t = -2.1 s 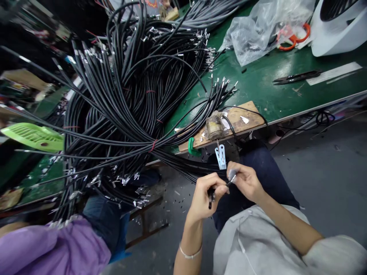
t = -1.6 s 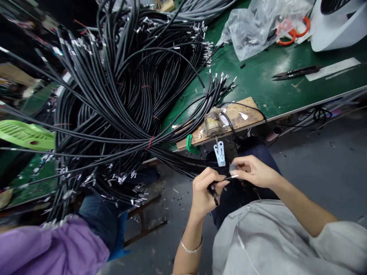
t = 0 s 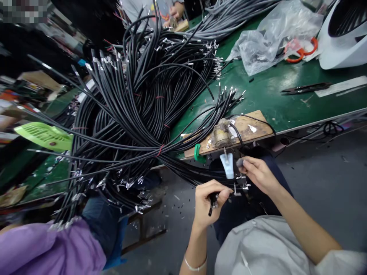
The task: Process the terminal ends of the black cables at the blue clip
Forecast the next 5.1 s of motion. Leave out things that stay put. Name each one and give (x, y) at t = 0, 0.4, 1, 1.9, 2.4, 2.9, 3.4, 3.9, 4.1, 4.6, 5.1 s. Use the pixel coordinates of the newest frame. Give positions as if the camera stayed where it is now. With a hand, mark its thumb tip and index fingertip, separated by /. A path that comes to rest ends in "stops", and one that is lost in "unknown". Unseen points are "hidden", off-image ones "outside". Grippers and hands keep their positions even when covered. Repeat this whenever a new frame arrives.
left hand: (230, 190)/(233, 193) (234, 191)/(236, 192) (227, 191)/(231, 192) (226, 189)/(227, 195) (233, 197)/(230, 201) (229, 192)/(225, 195) (230, 186)/(229, 190) (230, 192)/(230, 202) (232, 198)/(233, 192) (228, 194)/(236, 196) (231, 190)/(240, 189)
right hand: (242, 161)/(238, 167) (235, 187)/(231, 191) (235, 181)/(232, 184) (233, 188)/(236, 190) (235, 190)/(238, 202) (225, 156)/(228, 169) (238, 153)/(229, 165) (234, 194)/(231, 193) (236, 194)/(233, 201) (232, 155)/(221, 168) (238, 154)/(228, 164)

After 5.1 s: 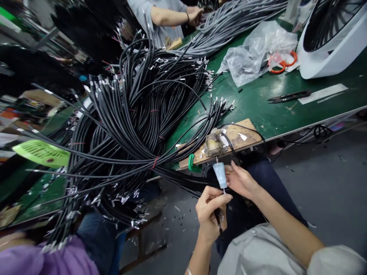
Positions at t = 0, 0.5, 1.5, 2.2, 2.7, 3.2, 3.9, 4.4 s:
left hand: (223, 199)/(232, 198) (227, 202)/(227, 201) (230, 198)/(231, 200) (224, 196)/(226, 211) (222, 199)/(226, 208) (226, 203)/(223, 205) (217, 203)/(220, 214) (223, 202)/(222, 205)
right hand: (230, 162)/(222, 172) (229, 204)/(226, 202) (230, 188)/(230, 183) (229, 195)/(226, 190) (227, 195)/(228, 196) (222, 167)/(223, 178) (223, 205)/(223, 213) (222, 166)/(219, 178)

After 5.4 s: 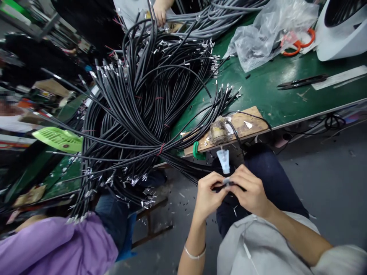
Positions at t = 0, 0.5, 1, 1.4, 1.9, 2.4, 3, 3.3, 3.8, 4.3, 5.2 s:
left hand: (230, 186)/(229, 186) (223, 185)/(223, 185) (221, 183)/(223, 198) (220, 181)/(224, 192) (233, 188)/(230, 192) (227, 179)/(225, 183) (230, 185)/(232, 188) (231, 187)/(233, 186) (229, 190)/(230, 190) (233, 191)/(236, 192) (225, 185)/(230, 189)
right hand: (228, 184)/(227, 186) (226, 179)/(224, 182) (226, 181)/(230, 175) (227, 182)/(229, 178) (229, 180)/(235, 188) (227, 154)/(218, 162) (238, 183)/(239, 183) (232, 179)/(234, 189) (233, 177)/(239, 185) (229, 179)/(233, 185) (234, 179)/(230, 186)

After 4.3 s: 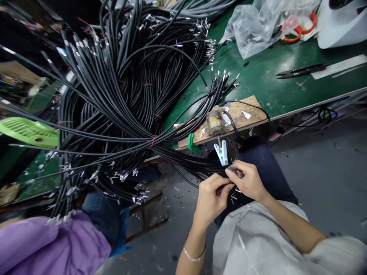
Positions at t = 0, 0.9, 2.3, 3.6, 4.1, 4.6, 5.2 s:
left hand: (230, 183)/(233, 184) (221, 177)/(226, 181) (220, 176)/(221, 178) (228, 180)/(225, 184) (220, 171)/(220, 175) stops
right hand: (225, 171)/(229, 177) (230, 170)/(227, 178) (230, 180)/(230, 180) (227, 166)/(232, 176) (225, 144)/(214, 154) (225, 145)/(215, 153) (229, 142)/(217, 152)

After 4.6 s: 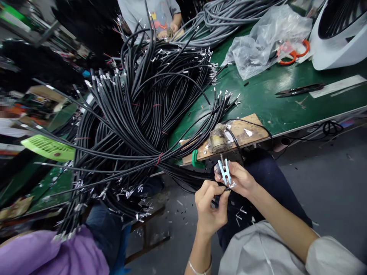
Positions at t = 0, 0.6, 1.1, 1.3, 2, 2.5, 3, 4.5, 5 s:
left hand: (225, 191)/(226, 195) (225, 191)/(227, 195) (212, 207)/(215, 208) (203, 206)/(206, 209) (204, 207)/(200, 203) (215, 204)/(207, 198) (218, 203)/(214, 201) (226, 230)/(228, 219) (222, 222)/(221, 216)
right hand: (228, 164)/(218, 172) (232, 159)/(220, 169) (248, 172)/(245, 177) (249, 173)/(246, 177) (238, 199)/(235, 201) (237, 181)/(233, 177) (230, 206)/(224, 202) (258, 204)/(251, 202) (236, 196)/(234, 199)

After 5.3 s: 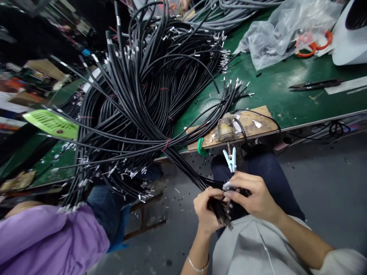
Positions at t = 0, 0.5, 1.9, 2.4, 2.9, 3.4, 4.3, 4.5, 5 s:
left hand: (227, 197)/(224, 197) (232, 191)/(234, 189) (236, 185)/(237, 183) (235, 191)/(244, 185) (245, 192)/(246, 195) (233, 186)/(236, 188) (236, 184)/(237, 187) stops
right hand: (227, 193)/(227, 192) (240, 170)/(240, 176) (242, 177)/(237, 180) (243, 180)/(246, 171) (249, 174)/(247, 170) (237, 178)/(234, 180) (240, 174)/(242, 169) (243, 178)/(242, 172) (241, 173)/(239, 167)

